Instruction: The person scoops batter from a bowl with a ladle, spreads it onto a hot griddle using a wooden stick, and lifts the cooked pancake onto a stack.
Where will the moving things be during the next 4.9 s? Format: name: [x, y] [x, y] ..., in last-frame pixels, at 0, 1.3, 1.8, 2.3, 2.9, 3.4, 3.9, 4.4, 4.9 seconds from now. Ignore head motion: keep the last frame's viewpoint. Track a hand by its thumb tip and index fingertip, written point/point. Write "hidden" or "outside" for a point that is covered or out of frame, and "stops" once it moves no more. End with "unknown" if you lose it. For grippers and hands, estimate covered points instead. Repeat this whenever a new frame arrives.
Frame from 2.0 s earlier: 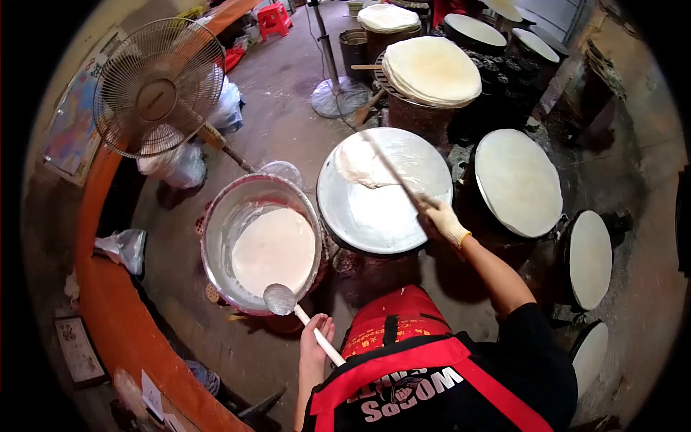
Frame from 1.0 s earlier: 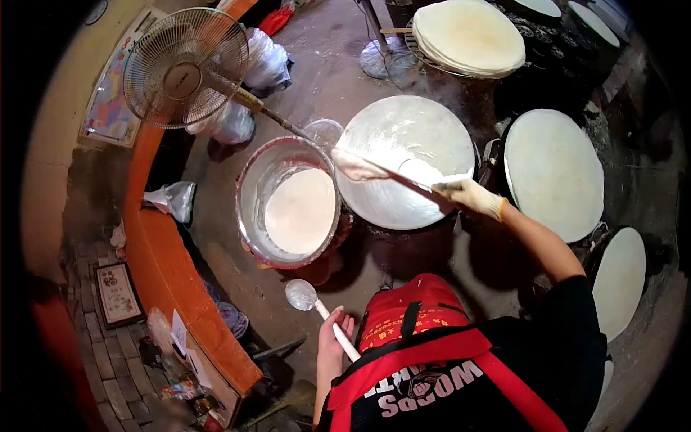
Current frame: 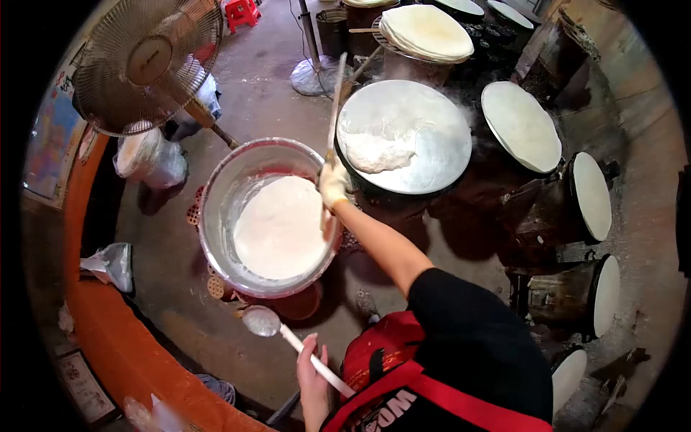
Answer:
metal ladle with white handle: [294, 341] [347, 314] [399, 284] [405, 266] [403, 256] [396, 204] [399, 206] [356, 263] [481, 201]
long flat wooden stick: [333, 146] [433, 206] [448, 186] [441, 168] [451, 164] [471, 172] [461, 171] [411, 223] [517, 145]
left hand: [311, 342]/[311, 337] [364, 313]/[366, 309] [413, 281]/[414, 278] [422, 266]/[422, 266] [416, 265]/[413, 267] [406, 204]/[401, 209] [407, 206]/[405, 212] [367, 261]/[362, 264] [481, 205]/[486, 203]
right hand: [329, 160]/[326, 158] [436, 202]/[429, 196] [467, 206]/[454, 197] [466, 186]/[456, 177] [465, 197]/[462, 184] [484, 212]/[480, 198] [473, 199]/[465, 192] [449, 260]/[450, 240] [538, 165]/[542, 155]

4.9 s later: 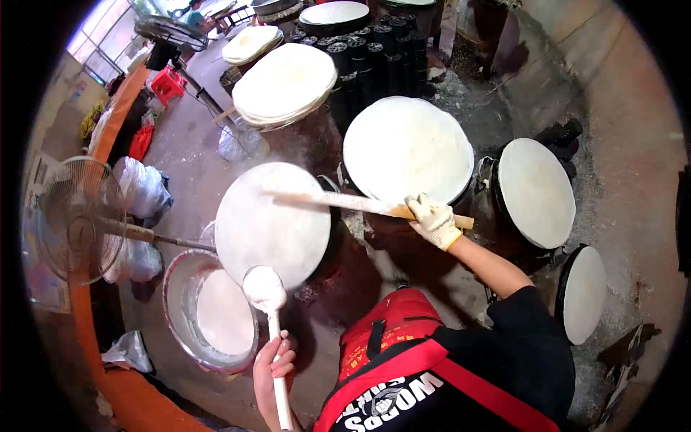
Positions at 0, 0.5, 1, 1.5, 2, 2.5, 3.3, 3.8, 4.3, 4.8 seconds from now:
metal ladle with white handle: [274, 335] [305, 305] [262, 268] [213, 214] [262, 193] [458, 128] [404, 106] [340, 263] [335, 267] [368, 283]
long flat wooden stick: [373, 206] [375, 154] outside [335, 61] [377, 73] [484, 134] [477, 166] [427, 145] [424, 151] [435, 149]
large round thin pancake: [408, 151] [407, 146] [295, 61] [287, 85] stops
left hand: [273, 340]/[282, 334] [303, 309]/[312, 302] [264, 272]/[271, 266] [217, 216]/[221, 214] [269, 192]/[273, 191] [450, 146]/[445, 136] [405, 109]/[412, 121] [356, 259]/[354, 271] [350, 265]/[351, 269] [381, 276]/[385, 281]
right hand: [412, 217]/[413, 203] [426, 141]/[426, 136] outside [325, 75]/[332, 78] [382, 86]/[373, 92] [521, 183]/[513, 163] [484, 182]/[473, 183] [432, 156]/[428, 157] [431, 165]/[426, 164] [455, 163]/[445, 159]

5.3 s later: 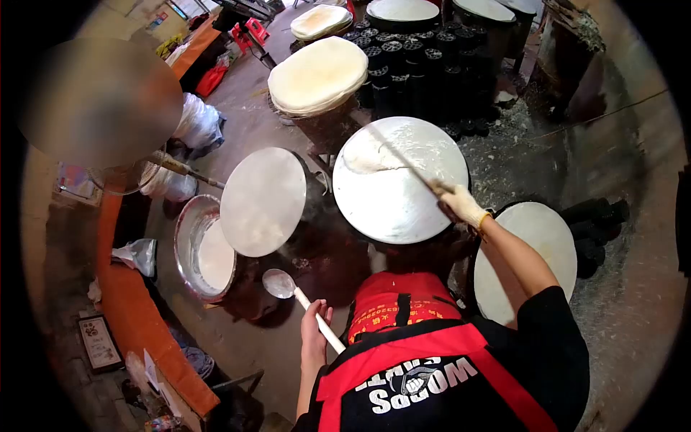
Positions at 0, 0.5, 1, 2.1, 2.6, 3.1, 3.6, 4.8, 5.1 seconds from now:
metal ladle with white handle: [306, 303] [308, 319] [287, 283] [245, 313] [274, 313] [314, 307] [319, 302] [310, 299] [315, 297]
long flat wooden stick: [419, 178] [403, 198] [386, 245] [373, 250] [406, 261] [412, 259] [453, 219] [396, 229] [412, 233]
left hand: [317, 302]/[319, 302] [320, 320]/[321, 320] [295, 290]/[299, 290] [250, 319]/[257, 315] [283, 318]/[290, 320] [324, 313]/[332, 313] [330, 309]/[336, 308] [316, 306]/[319, 303] [322, 300]/[321, 300]
right hand: [445, 200]/[436, 184] [438, 219]/[430, 209] [407, 285]/[412, 271] [364, 261]/[375, 250] [402, 284]/[409, 269] [418, 288]/[419, 273] [447, 233]/[447, 225] [399, 263]/[403, 253] [421, 264]/[423, 250]

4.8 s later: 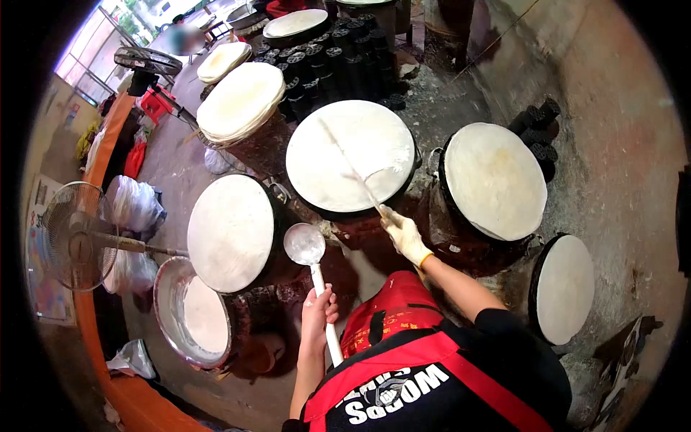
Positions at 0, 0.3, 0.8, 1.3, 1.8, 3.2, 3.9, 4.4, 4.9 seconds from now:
metal ladle with white handle: [320, 285] [324, 280] [331, 214] [287, 262] [262, 294] [345, 234] [226, 282] [224, 285] [189, 322]
long flat wooden stick: [367, 191] [383, 186] [370, 220] [357, 246] [408, 223] [549, 105] [268, 16] [292, 74] [176, 198]
large round thin pancake: [496, 180] [496, 180] [496, 180] [496, 180] [496, 180] [534, 132] [229, 71] [252, 92] [240, 101]
left hand: [329, 289]/[330, 286] [332, 279]/[332, 281] [343, 218]/[340, 217] [293, 259]/[297, 262] [262, 294]/[268, 292] [341, 237]/[352, 230] [229, 282]/[231, 277] [226, 287]/[231, 284] [190, 322]/[194, 320]
right hand: [384, 219]/[383, 211] [404, 208]/[400, 197] [385, 252]/[382, 237] [388, 277]/[386, 261] [421, 241]/[415, 238] [536, 129]/[535, 136] [250, 26]/[251, 30] [286, 92]/[290, 96] [190, 196]/[195, 203]

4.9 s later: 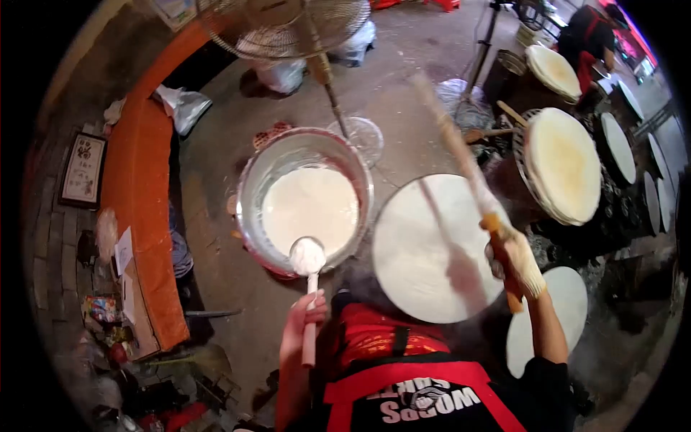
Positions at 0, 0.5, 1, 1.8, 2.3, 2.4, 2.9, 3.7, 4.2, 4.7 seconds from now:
metal ladle with white handle: [312, 289] [292, 168] [298, 218] [298, 228] [129, 215] [87, 211] [181, 266] hidden outside outside
long flat wooden stick: [477, 189] [337, 239] [324, 268] [321, 270] [247, 236] [217, 216] [315, 321] outside outside outside
left hand: [314, 295]/[321, 295] [293, 183]/[292, 174] [291, 221]/[298, 211] [300, 235]/[304, 232] [127, 211]/[139, 206] [90, 209]/[95, 204] [184, 268]/[181, 272] unknown
right hand: [496, 231]/[485, 234] [336, 255]/[342, 253] [322, 309]/[330, 300] [331, 320]/[336, 290] [332, 311]/[301, 277] [282, 310]/[297, 268] [354, 389]/[352, 376] outside outside outside

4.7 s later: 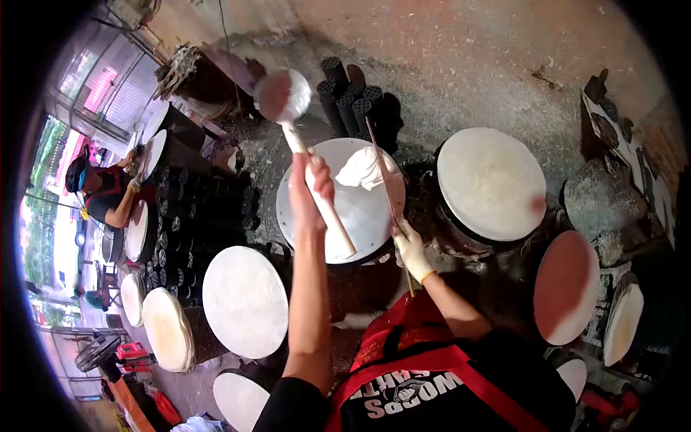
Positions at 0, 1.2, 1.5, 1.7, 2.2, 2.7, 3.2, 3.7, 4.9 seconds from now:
metal ladle with white handle: [301, 154] [288, 318] [303, 321] [323, 323] [359, 340] [358, 348] [360, 347] [326, 352] [335, 386]
long flat wooden stick: [390, 203] [349, 212] [388, 188] [351, 198] [359, 187] [350, 189] [379, 217] [440, 258] [355, 286]
left hand: [296, 156]/[310, 155] [304, 317]/[304, 322] [318, 318]/[320, 325] [334, 317]/[337, 321] [371, 332]/[373, 327] [370, 338]/[370, 334] [372, 340]/[374, 337] [340, 354]/[343, 350] [348, 386]/[351, 380]
right hand: [395, 229]/[398, 213] [362, 237]/[359, 223] [400, 213]/[395, 201] [366, 213]/[363, 203] [383, 192]/[379, 193] [393, 183]/[376, 186] [433, 205]/[419, 206] [485, 279]/[472, 271] [369, 301]/[364, 286]

